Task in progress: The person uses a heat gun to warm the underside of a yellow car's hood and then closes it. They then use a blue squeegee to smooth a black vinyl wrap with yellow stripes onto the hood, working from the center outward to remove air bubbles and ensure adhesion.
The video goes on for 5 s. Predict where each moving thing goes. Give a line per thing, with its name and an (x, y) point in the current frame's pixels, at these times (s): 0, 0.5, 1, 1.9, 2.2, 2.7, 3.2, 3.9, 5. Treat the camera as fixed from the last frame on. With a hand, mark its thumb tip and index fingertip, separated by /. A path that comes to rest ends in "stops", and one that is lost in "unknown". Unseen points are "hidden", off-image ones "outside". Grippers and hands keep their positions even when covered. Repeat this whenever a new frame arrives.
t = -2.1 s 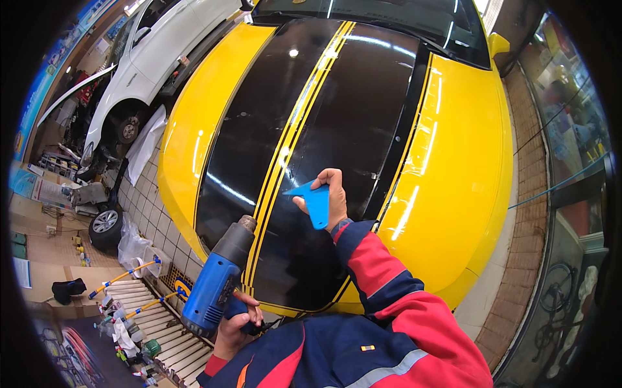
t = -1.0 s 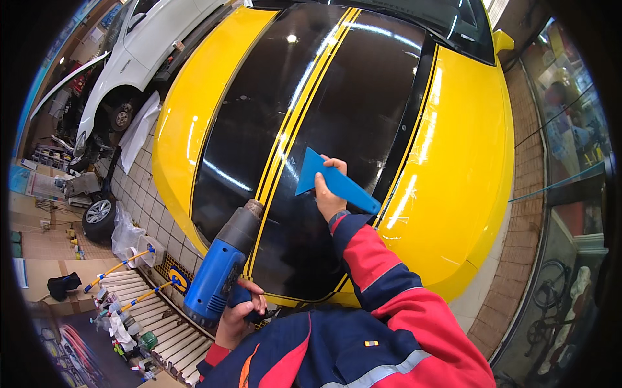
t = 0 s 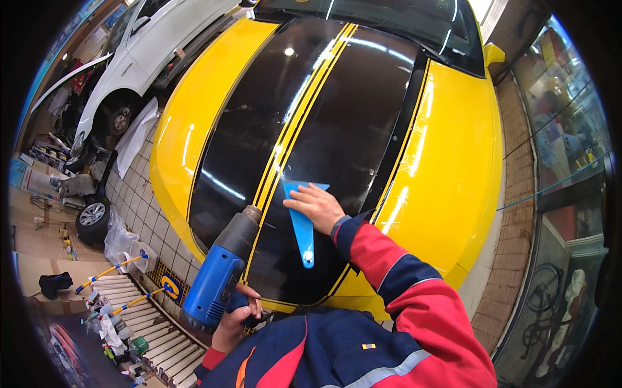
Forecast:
blue heat gun: (222, 270) (218, 267) (216, 270) (216, 262) (219, 254) (226, 243) (223, 254) (219, 269) (218, 267)
blue plastic squeegee: (303, 213) (301, 184) (300, 200) (312, 208) (321, 178) (314, 167) (320, 170) (320, 169) (310, 156)
left hand: (250, 310)/(255, 294) (246, 307)/(251, 292) (246, 310)/(251, 294) (247, 304)/(253, 288) (249, 295)/(255, 279) (254, 286)/(260, 272) (253, 297)/(259, 281) (250, 311)/(255, 295) (249, 309)/(253, 292)
right hand: (301, 211)/(286, 201) (299, 183)/(287, 170) (299, 196)/(288, 184) (295, 211)/(305, 192) (302, 180)/(312, 167) (302, 167)/(308, 160) (307, 169)/(314, 163) (307, 164)/(313, 158) (302, 158)/(308, 153)

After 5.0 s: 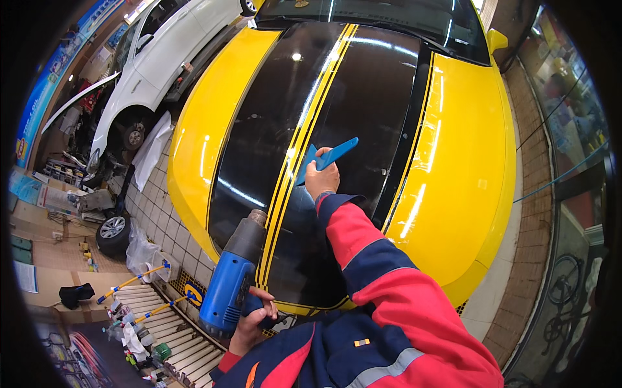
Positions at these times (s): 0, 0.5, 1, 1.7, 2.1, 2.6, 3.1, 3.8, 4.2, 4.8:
blue heat gun: (234, 274) (236, 286) (234, 287) (237, 268) (240, 267) (237, 277) (236, 270) (224, 285) (227, 274) (232, 268)
blue plastic squeegee: (322, 160) (325, 160) (322, 149) (321, 156) (325, 157) (333, 159) (318, 154) (315, 190) (315, 173) (320, 168)
left hand: (265, 313)/(269, 297) (268, 325)/(272, 309) (268, 326)/(270, 308) (268, 307)/(272, 293) (268, 307)/(273, 293) (269, 316)/(273, 300) (266, 309)/(271, 295) (259, 321)/(263, 304) (261, 312)/(264, 296) (262, 306)/(266, 290)
right hand: (314, 162)/(319, 157) (318, 161)/(323, 154) (312, 151)/(317, 145) (315, 156)/(318, 149) (316, 160)/(322, 153) (321, 158)/(327, 151) (310, 153)/(316, 148) (315, 189)/(307, 182) (313, 170)/(308, 166) (319, 168)/(311, 163)

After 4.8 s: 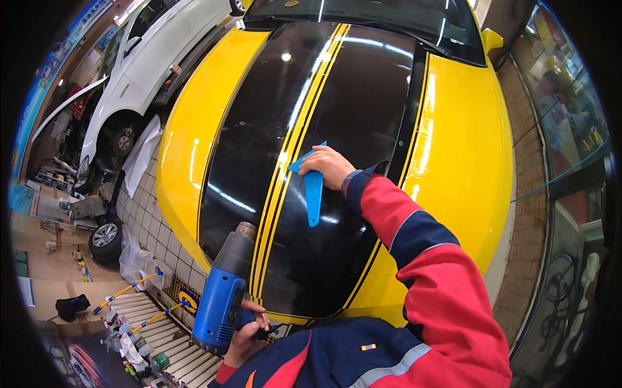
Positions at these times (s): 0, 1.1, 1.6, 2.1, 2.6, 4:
blue heat gun: (224, 287) (227, 298) (224, 329) (303, 321) (397, 314) (457, 197)
blue plastic squeegee: (312, 178) (320, 187) (263, 250) (272, 323) (353, 330) (288, 174)
left hand: (258, 325)/(260, 308) (263, 337)/(266, 319) (268, 364)/(265, 338) (320, 360)/(319, 335) (372, 361)/(372, 333) (305, 171)/(300, 170)
right hand: (310, 178)/(302, 173) (309, 188)/(311, 178) (267, 262)/(267, 251) (325, 347)/(325, 330) (365, 353)/(374, 334) (462, 224)/(447, 214)

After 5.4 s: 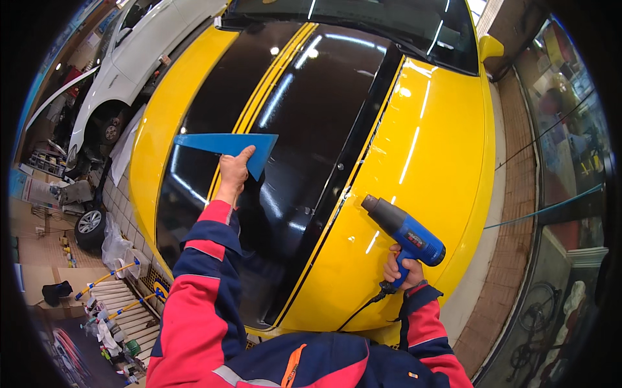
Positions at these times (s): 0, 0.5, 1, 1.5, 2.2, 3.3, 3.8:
blue plastic squeegee: (236, 146) (228, 163) (282, 236) (279, 203) (276, 198) (293, 178) (294, 166)
left hand: (254, 145)/(251, 151) (245, 166)/(246, 169) (276, 228)/(279, 213) (273, 199)/(275, 182) (271, 194)/(272, 175) (288, 174)/(290, 154) (287, 163)/(287, 145)

